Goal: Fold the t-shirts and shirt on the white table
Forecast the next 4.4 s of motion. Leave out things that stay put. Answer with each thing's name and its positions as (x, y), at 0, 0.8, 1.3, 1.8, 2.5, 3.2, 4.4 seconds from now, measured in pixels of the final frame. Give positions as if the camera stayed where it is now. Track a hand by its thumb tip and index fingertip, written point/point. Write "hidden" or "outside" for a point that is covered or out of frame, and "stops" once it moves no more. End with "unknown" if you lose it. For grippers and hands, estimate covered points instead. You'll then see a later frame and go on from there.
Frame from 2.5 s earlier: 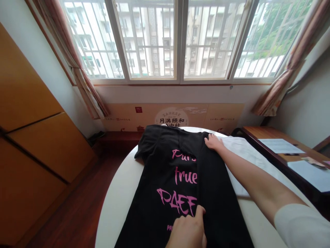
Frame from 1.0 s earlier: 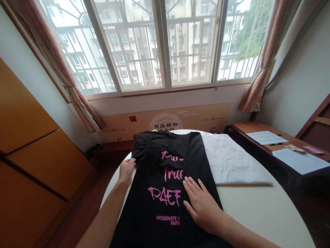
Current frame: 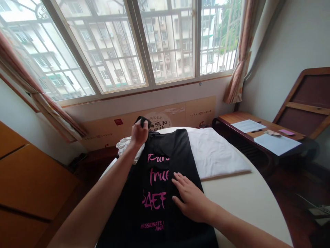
black t-shirt with pink lettering: (162, 186) (176, 179) (167, 197) (177, 192) (176, 180) (176, 177) (172, 179)
left hand: (145, 121)/(148, 125) (166, 192)/(162, 187) unknown
right hand: (173, 198)/(171, 179) (181, 195)/(176, 181) (181, 190)/(176, 176) (178, 150)/(179, 141) (183, 146)/(183, 142) (184, 145)/(180, 142) (185, 143)/(180, 141)

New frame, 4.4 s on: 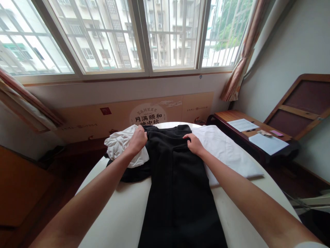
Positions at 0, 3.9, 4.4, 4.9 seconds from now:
black t-shirt with pink lettering: (178, 185) (180, 222) (179, 185) (180, 182)
left hand: (147, 132)/(147, 132) outside (150, 153)/(146, 146) (150, 156)/(146, 150)
right hand: (189, 141)/(183, 139) (209, 247)/(197, 236) (184, 132)/(185, 130) (186, 129)/(184, 128)

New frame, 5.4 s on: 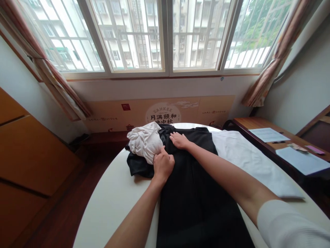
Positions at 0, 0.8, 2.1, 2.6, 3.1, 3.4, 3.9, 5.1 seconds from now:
black t-shirt with pink lettering: (195, 186) (198, 195) hidden hidden outside (226, 241) (198, 168) (198, 168)
right hand: (169, 136)/(170, 134) (199, 134)/(200, 127) unknown

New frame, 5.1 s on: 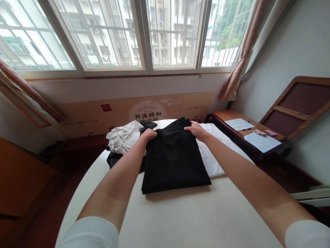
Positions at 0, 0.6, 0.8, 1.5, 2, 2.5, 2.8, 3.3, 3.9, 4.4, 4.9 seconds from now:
black t-shirt with pink lettering: (174, 158) (219, 142) (223, 141) (222, 151) (219, 152) stops
white short-sleeved t-shirt: (124, 138) (124, 138) (124, 138) (124, 138) (124, 138) (123, 141) (153, 177) (184, 193) (175, 181) (168, 184) (174, 176)
left hand: (158, 135)/(156, 132) (183, 119)/(184, 117) (192, 119)/(190, 120) (199, 181)/(200, 171) (164, 175)/(169, 167) (132, 157)/(137, 152) (177, 185)/(182, 183) (183, 193)/(175, 194) (148, 157)/(146, 163) (138, 156)/(134, 165) (126, 153)/(120, 166)
right hand: (184, 129)/(184, 126) (231, 108)/(229, 103) (226, 111)/(228, 109) (199, 149)/(202, 140) (193, 167)/(191, 153) (193, 165)/(191, 153) (182, 187)/(177, 165) (195, 161)/(192, 169) (200, 155)/(197, 158) (203, 202)/(199, 196) (216, 152)/(214, 154)

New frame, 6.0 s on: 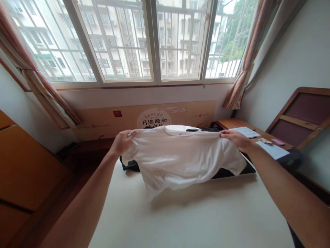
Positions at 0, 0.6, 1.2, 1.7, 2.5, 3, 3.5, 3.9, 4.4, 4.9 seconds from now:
white short-sleeved t-shirt: (179, 157) (174, 154) (171, 159) (172, 161) (177, 181) (181, 188) (184, 197) (182, 195) (181, 192) (181, 190)
left hand: (138, 132)/(136, 137) (162, 180)/(167, 174) (148, 168)/(152, 164) (159, 173)/(159, 174) (164, 207)/(162, 197) (154, 225)/(162, 230) (158, 178)/(152, 184) (136, 158)/(136, 158) unknown
right hand: (219, 134)/(218, 134) (191, 175)/(188, 171) (190, 170)/(193, 168) (198, 161)/(195, 162) (209, 216)/(206, 202) (243, 216)/(241, 227) (218, 200)/(215, 198) (210, 141)/(215, 138) (218, 135)/(215, 135) (210, 135)/(210, 132)

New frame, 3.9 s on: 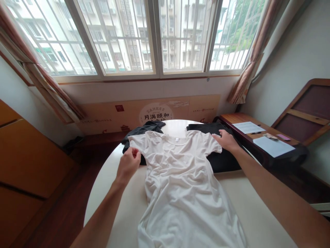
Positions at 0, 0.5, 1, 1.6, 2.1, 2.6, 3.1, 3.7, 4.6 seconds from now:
white short-sleeved t-shirt: (183, 187) (182, 185) (182, 182) (184, 174) (182, 177) (183, 177) (183, 177) (181, 175) (181, 174)
right hand: (212, 135)/(217, 132) (220, 129)/(217, 129) (212, 129)/(212, 126) (197, 128)/(196, 126) (198, 129)/(196, 128) (198, 129)/(196, 129) (199, 129)/(197, 129) (198, 129)/(196, 128) (195, 128)/(195, 129)

